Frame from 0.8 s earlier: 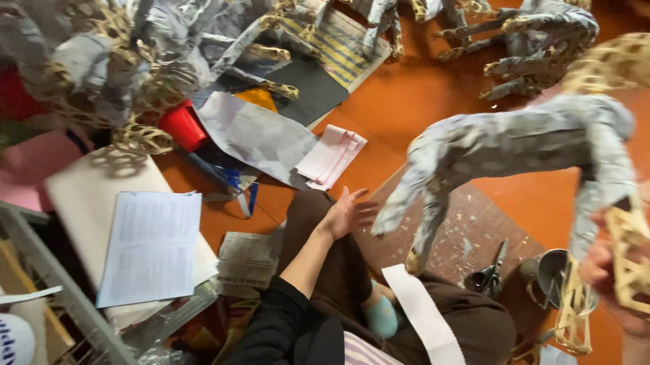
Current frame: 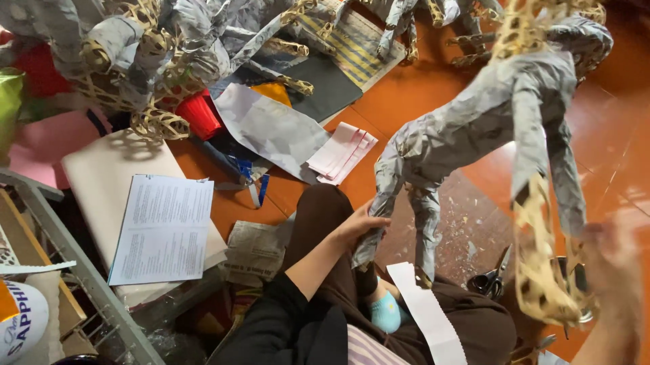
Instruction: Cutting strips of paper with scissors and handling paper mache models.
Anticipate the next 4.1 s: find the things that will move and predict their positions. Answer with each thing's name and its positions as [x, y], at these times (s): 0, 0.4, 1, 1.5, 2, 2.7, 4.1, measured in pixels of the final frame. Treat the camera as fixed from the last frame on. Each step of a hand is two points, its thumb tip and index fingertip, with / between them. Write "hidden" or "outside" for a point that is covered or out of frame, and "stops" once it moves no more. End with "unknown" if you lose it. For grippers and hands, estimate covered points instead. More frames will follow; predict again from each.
grey paper mache horse on a bamboo frame: [487, 117] [486, 158] [552, 137] [524, 246] [470, 217] [453, 210] [462, 131]
left hand: [389, 221]/[389, 201] [381, 225]/[381, 209] [399, 239]/[400, 227] [388, 222]/[391, 226] [394, 231]/[400, 217] [388, 212]/[394, 199] [389, 221]/[394, 213]
right hand: [581, 231]/[578, 232] [573, 260]/[517, 253] [488, 199]/[507, 196] [414, 270]/[421, 259] [475, 281]/[491, 281] [455, 271]/[476, 266] [455, 191]/[448, 189]

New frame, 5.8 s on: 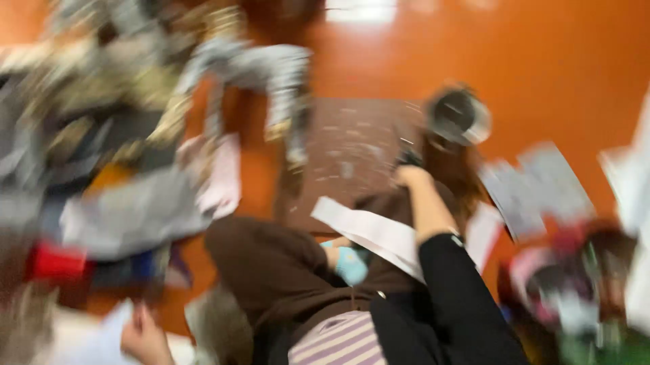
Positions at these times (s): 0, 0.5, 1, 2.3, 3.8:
black-handled scissors: [408, 156] [394, 151] [381, 146] [402, 136] [423, 130]
left hand: [142, 298]/[137, 296] outside/[130, 363] outside [150, 286]/[139, 275] [159, 249]/[159, 253]
right hand: [394, 183]/[398, 179] [356, 202]/[351, 191] [378, 186]/[382, 173] [391, 159]/[402, 155] [415, 143]/[422, 146]

